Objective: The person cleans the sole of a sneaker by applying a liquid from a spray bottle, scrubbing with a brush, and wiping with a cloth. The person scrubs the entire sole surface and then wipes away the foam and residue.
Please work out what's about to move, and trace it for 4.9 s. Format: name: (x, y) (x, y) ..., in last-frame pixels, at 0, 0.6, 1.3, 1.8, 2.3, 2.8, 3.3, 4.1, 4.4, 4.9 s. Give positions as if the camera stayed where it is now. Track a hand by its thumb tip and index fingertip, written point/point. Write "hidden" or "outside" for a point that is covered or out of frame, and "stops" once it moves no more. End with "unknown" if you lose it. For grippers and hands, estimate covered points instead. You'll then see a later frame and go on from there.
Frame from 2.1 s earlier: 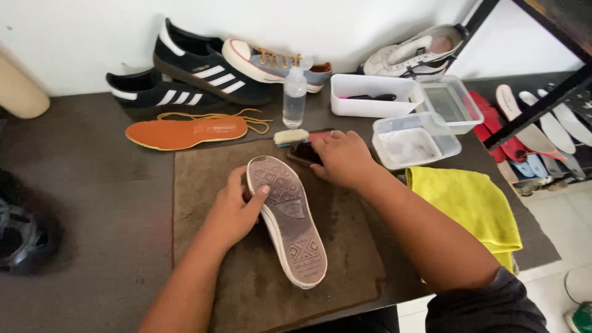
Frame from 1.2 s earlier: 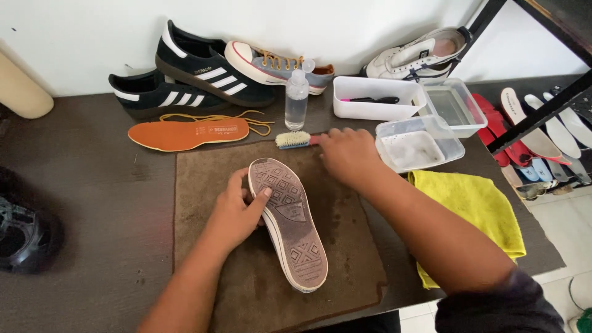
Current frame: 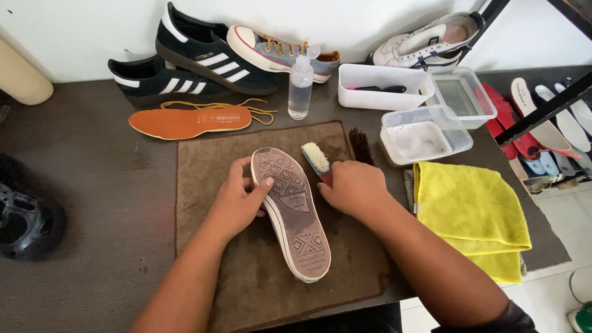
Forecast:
clear plastic bottle: (300, 88) (299, 88) (320, 83) (346, 124) (342, 132) (339, 137) (334, 125) (333, 119) (338, 118) (341, 106)
right hand: (324, 184)/(341, 183) (298, 111)/(318, 75) (312, 100)/(321, 70) (357, 130)/(345, 108) (354, 131)/(340, 116) (352, 130)/(338, 122) (350, 117)/(334, 110) (351, 119)/(336, 104) (357, 122)/(341, 101) (347, 116)/(336, 88)

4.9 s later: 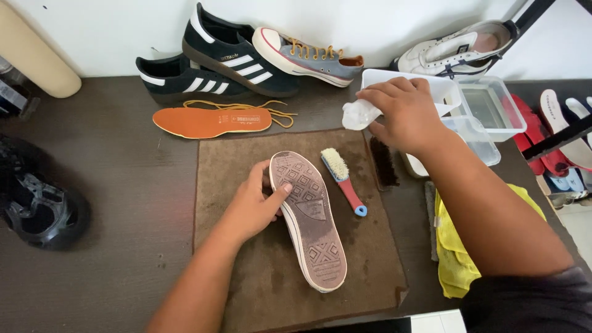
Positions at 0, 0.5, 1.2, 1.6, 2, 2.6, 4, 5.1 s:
sneaker with brown patterned sole: (309, 219) (310, 219) (309, 219) (309, 218) (306, 218) (299, 217) (288, 214) (291, 216)
red and blue scrub brush: (344, 181) (344, 181) (344, 181) (342, 178) (345, 179) (446, 138) (452, 144) (449, 145)
clear plastic bottle: (364, 112) (348, 93) (349, 90) stops
left hand: (288, 186)/(270, 166) (287, 186)/(267, 167) (288, 186)/(271, 168) (288, 185)/(272, 169) (287, 185)/(272, 168) (282, 186)/(274, 167) (272, 188)/(264, 166) (273, 188)/(265, 165)
right hand: (370, 122)/(362, 94) (343, 106)/(356, 89) (345, 102)/(369, 99) (348, 192)/(363, 189) (350, 197)/(361, 195) (453, 163)/(440, 152) (466, 142)/(457, 140) (462, 141)/(452, 148)

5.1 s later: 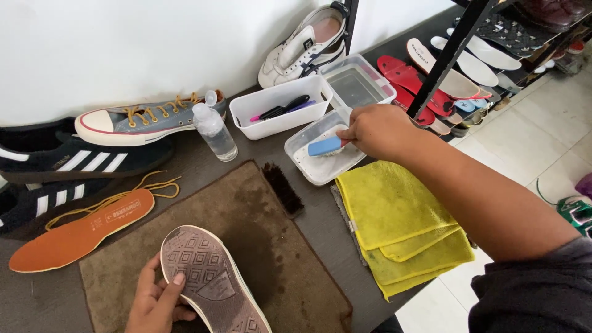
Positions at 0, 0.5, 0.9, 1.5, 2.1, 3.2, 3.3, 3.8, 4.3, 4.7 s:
sneaker with brown patterned sole: (216, 291) (217, 292) (217, 291) (217, 289) (216, 289) (210, 280) stops
red and blue scrub brush: (338, 142) (333, 147) (332, 150) (341, 143) (349, 142) (348, 143) (349, 144) (349, 144) (355, 138) (358, 138)
right hand: (345, 135)/(342, 144) (338, 140)/(335, 142) (338, 146)/(332, 147) (353, 148)/(342, 134) (365, 149)/(357, 135) (362, 154)/(355, 140) (365, 151)/(355, 142) (364, 151)/(357, 141) (369, 148)/(363, 135) (371, 146)/(364, 136)

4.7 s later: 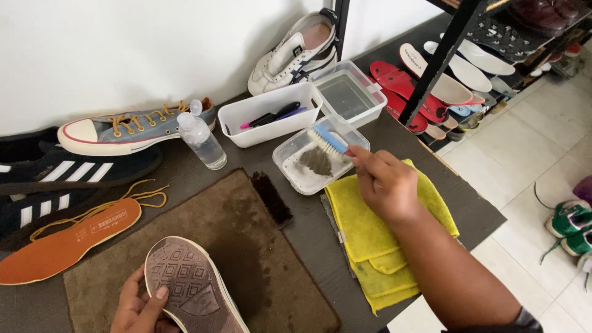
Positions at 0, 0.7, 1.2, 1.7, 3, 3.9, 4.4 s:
red and blue scrub brush: (344, 151) (343, 152) (340, 151) (348, 146) (336, 164) (338, 156) (339, 157)
right hand: (358, 159)/(351, 148) (357, 163)/(352, 152) (355, 162)/(350, 150) (355, 167)/(356, 150) (344, 177)/(347, 157) (350, 166)/(349, 152) (352, 168)/(351, 153)

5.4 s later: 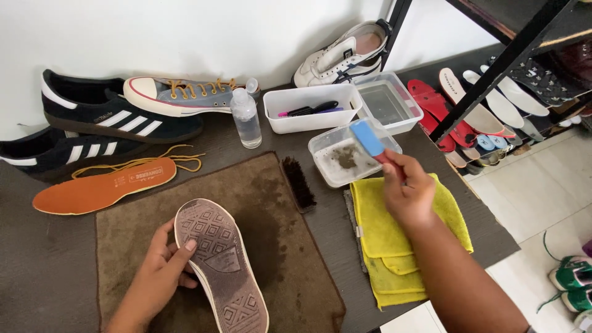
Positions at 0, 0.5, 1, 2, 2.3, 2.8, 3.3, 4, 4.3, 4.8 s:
sneaker with brown patterned sole: (223, 267) (223, 267) (223, 273) (204, 272) (206, 265) (203, 262) (191, 271) (197, 267) (201, 268) (204, 269)
red and blue scrub brush: (377, 153) (375, 155) (384, 151) (384, 155) (391, 154) (374, 162) (242, 246) (226, 272) (233, 260) (247, 255)
left hand: (191, 244)/(185, 219) (193, 243)/(186, 219) (192, 241)/(189, 219) (210, 239)/(203, 215) (210, 294)/(183, 237) (198, 300)/(178, 258) (189, 303)/(177, 257) (199, 304)/(178, 261) (201, 306)/(178, 269) (203, 307)/(180, 272)
right hand: (388, 166)/(390, 152) (386, 167)/(388, 155) (398, 161)/(401, 149) (387, 168)/(392, 156) (396, 165)/(403, 152) (386, 184)/(390, 160) (263, 245)/(252, 238) (228, 246)/(241, 250) (238, 231)/(249, 238) (250, 224)/(263, 231)

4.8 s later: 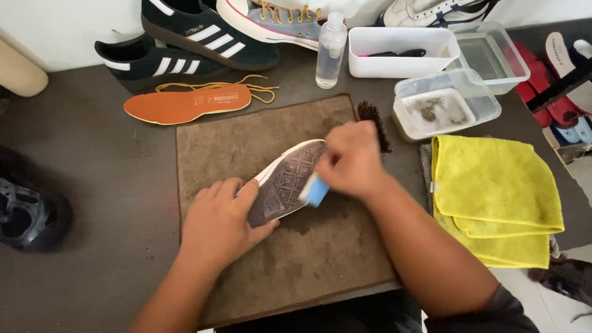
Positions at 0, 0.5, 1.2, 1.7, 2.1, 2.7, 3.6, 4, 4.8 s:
red and blue scrub brush: (319, 183) (307, 186) (301, 200) (309, 171) (300, 192) (298, 195) (300, 170) (288, 189) (298, 161)
right hand: (326, 155)/(340, 163) (313, 153)/(328, 163) (302, 172)/(316, 175) (316, 140)/(331, 151) (305, 161)/(319, 169) (304, 160)/(319, 171) (301, 136)/(321, 144) (290, 150)/(308, 159) (292, 126)/(307, 131)

